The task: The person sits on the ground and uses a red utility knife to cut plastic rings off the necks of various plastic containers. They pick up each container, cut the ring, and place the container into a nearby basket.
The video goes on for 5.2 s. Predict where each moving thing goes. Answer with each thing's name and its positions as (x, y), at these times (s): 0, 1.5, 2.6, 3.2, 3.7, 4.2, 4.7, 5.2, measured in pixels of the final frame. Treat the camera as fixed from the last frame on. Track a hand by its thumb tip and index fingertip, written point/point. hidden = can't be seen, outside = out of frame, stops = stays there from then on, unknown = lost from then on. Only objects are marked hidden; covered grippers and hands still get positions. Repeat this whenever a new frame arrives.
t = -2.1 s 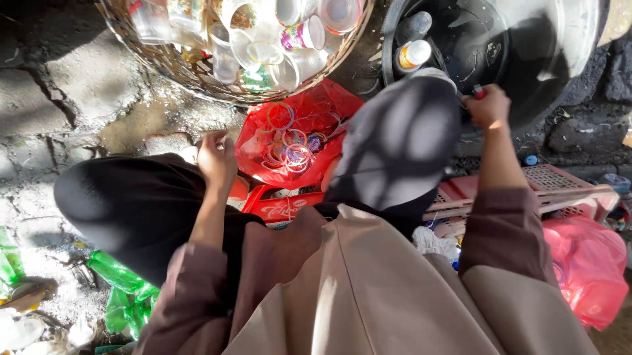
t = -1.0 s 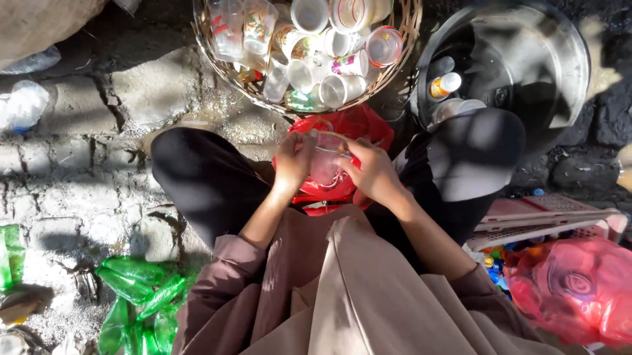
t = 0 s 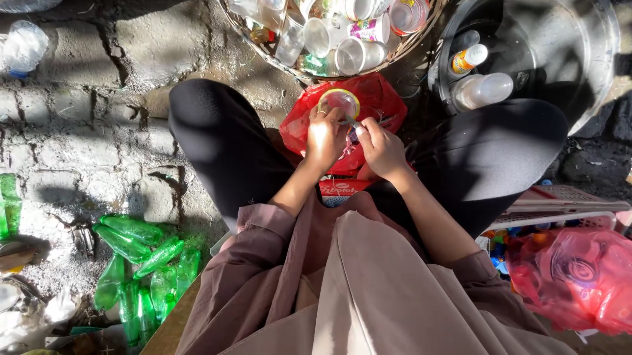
red utility knife: (359, 129) (371, 123) (369, 128) (371, 123) (373, 127) (374, 117) (372, 123) (371, 126)
clear plastic cup with yellow rim: (338, 108) (343, 116) (339, 130) (342, 114) (338, 114) (342, 107) (341, 109) (341, 114)
left hand: (351, 124)/(346, 117) (368, 132)/(351, 113) (348, 146)/(357, 132) (362, 141)/(339, 99) (357, 141)/(351, 114) (362, 126)/(339, 94) (358, 134)/(352, 112) (355, 143)/(356, 117)
right hand: (359, 130)/(361, 133) (372, 122)/(361, 103) (372, 127)/(369, 123) (367, 127)/(362, 116) (370, 131)/(360, 115) (371, 120)/(367, 106) (373, 124)/(366, 97) (370, 126)/(365, 119)

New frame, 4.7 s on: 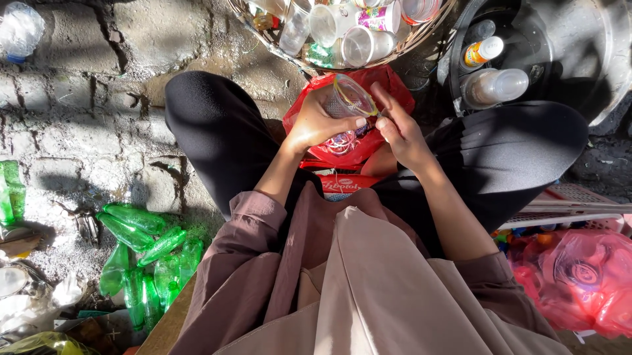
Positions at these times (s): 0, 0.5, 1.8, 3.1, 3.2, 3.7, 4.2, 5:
red utility knife: (379, 116) (378, 119) (369, 110) (373, 105) (376, 106) (370, 112) (354, 112) (362, 110)
clear plastic cup with yellow rim: (348, 101) (347, 107) (344, 94) (344, 90) (349, 94) (330, 95) (333, 99) (337, 100)
left hand: (365, 127)/(359, 104) (362, 137)/(363, 110) (352, 100)/(338, 77) (357, 107)/(366, 105) (361, 115)/(370, 116) (337, 114)/(337, 113) (342, 117)/(341, 116) (350, 115)/(346, 110)
right hand: (380, 117)/(373, 89) (377, 119)/(372, 111) (368, 117)/(366, 95) (371, 111)/(367, 95) (382, 105)/(377, 93) (369, 111)/(370, 120) (358, 124)/(352, 102) (366, 119)/(357, 100)

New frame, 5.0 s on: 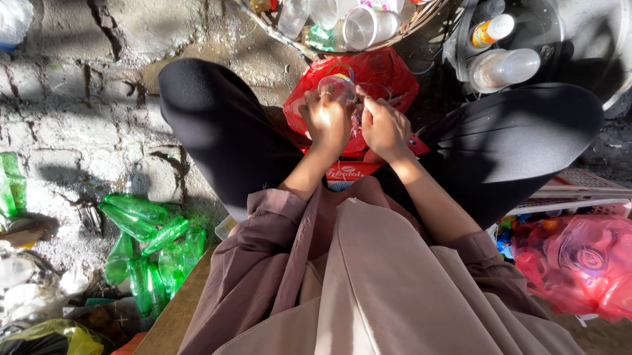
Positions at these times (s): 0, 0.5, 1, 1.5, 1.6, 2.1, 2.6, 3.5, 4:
red utility knife: (361, 102) (359, 101) (355, 102) (356, 102) (356, 102) (359, 97) (371, 92) (356, 104) (360, 102)
left hand: (349, 107)/(346, 102) (349, 108)/(348, 107) (347, 107)/(351, 107) (340, 106)/(351, 97) (339, 108)/(351, 96) (340, 105)/(351, 96) (358, 107)/(360, 106) (346, 103)/(345, 105) (350, 107)/(350, 109)
right hand: (366, 111)/(357, 92) (363, 106)/(354, 86) (360, 111)/(351, 92) (361, 111)/(353, 94) (360, 111)/(352, 93) (361, 108)/(357, 98) (371, 93)/(363, 99) (357, 112)/(356, 102) (365, 109)/(355, 92)

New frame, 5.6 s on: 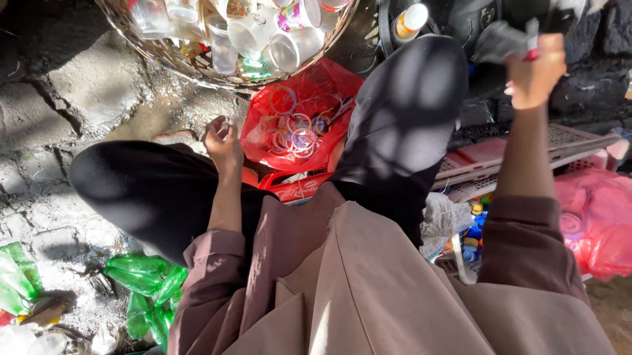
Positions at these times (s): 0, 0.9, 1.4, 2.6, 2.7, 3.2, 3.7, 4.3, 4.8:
red utility knife: (532, 51) (479, 20) (310, 12) (294, 148) (285, 147) (274, 142) (272, 143) (271, 140) (276, 137)
white cup with purple printed label: (298, 15) (298, 15) (300, 22) (263, 127) (262, 126) (264, 123) (260, 128) (256, 131) (266, 136)
left hand: (232, 119)/(225, 121) (242, 124)/(232, 118) (256, 118)/(240, 105) (264, 143)/(250, 141) (260, 141)/(255, 139) (269, 141)/(265, 141) (268, 141)/(264, 144) (261, 141)/(260, 144) (267, 147)/(255, 142)
right hand: (521, 55)/(538, 42) (469, 25)/(478, 17) (316, 18)/(317, 18) (284, 130)/(280, 124) (283, 135)/(280, 133) (275, 148)/(284, 149) (275, 148)/(285, 149) (276, 145)/(287, 145) (282, 135)/(265, 119)

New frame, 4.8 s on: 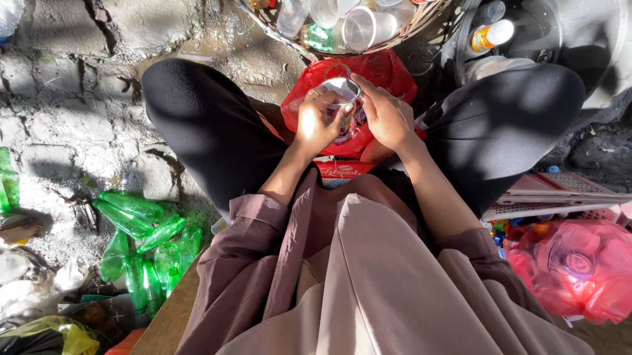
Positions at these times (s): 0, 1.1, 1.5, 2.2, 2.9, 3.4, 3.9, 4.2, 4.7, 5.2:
red utility knife: (360, 100) (368, 113) (364, 112) (367, 104) (370, 107) (366, 113) (368, 119) (369, 115) (369, 102) (369, 100)
white cup with purple printed label: (339, 100) (331, 127) (332, 107) (335, 104) (336, 121) (332, 114) (332, 128) (333, 130) (342, 99) (341, 98)
left hand: (351, 106)/(342, 97) (344, 135)/(348, 109) (349, 131)/(344, 102) (363, 129)/(346, 94) (352, 125)/(353, 104) (357, 132)/(352, 104) (347, 141)/(353, 123) (349, 137)/(357, 114) (352, 108)/(345, 91) (344, 112)/(349, 105)
right hand: (368, 99)/(356, 78) (369, 110)/(364, 104) (363, 111)/(354, 90) (361, 109)/(355, 90) (369, 108)/(358, 96) (365, 117)/(358, 99) (370, 118)/(361, 104) (367, 115)/(356, 104) (367, 108)/(369, 89) (366, 106)/(366, 85)

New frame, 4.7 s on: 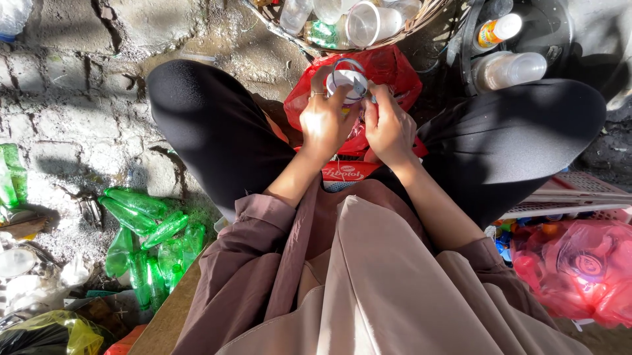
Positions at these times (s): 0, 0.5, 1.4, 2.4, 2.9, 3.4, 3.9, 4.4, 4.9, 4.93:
red utility knife: (372, 99) (372, 96) (367, 94) (376, 88) (386, 83) hidden hidden hidden (534, 50) (530, 52)
white cup with purple printed label: (345, 96) (344, 94) (344, 84) (353, 108) (344, 77) (426, 37) (498, 2) stops
left hand: (355, 105)/(348, 87) (346, 109)/(352, 102) (355, 93)/(352, 84) (360, 116)/(355, 119) (319, 68)/(324, 73) (309, 78)/(304, 69) (304, 76)/(293, 72) (314, 85)/(304, 77) (319, 91)/(310, 80) (319, 91)/(309, 80)
right hand: (370, 104)/(372, 85) (369, 102)/(369, 81) (366, 99)/(363, 84) (375, 91)/(372, 89) (359, 84)/(365, 66) unknown

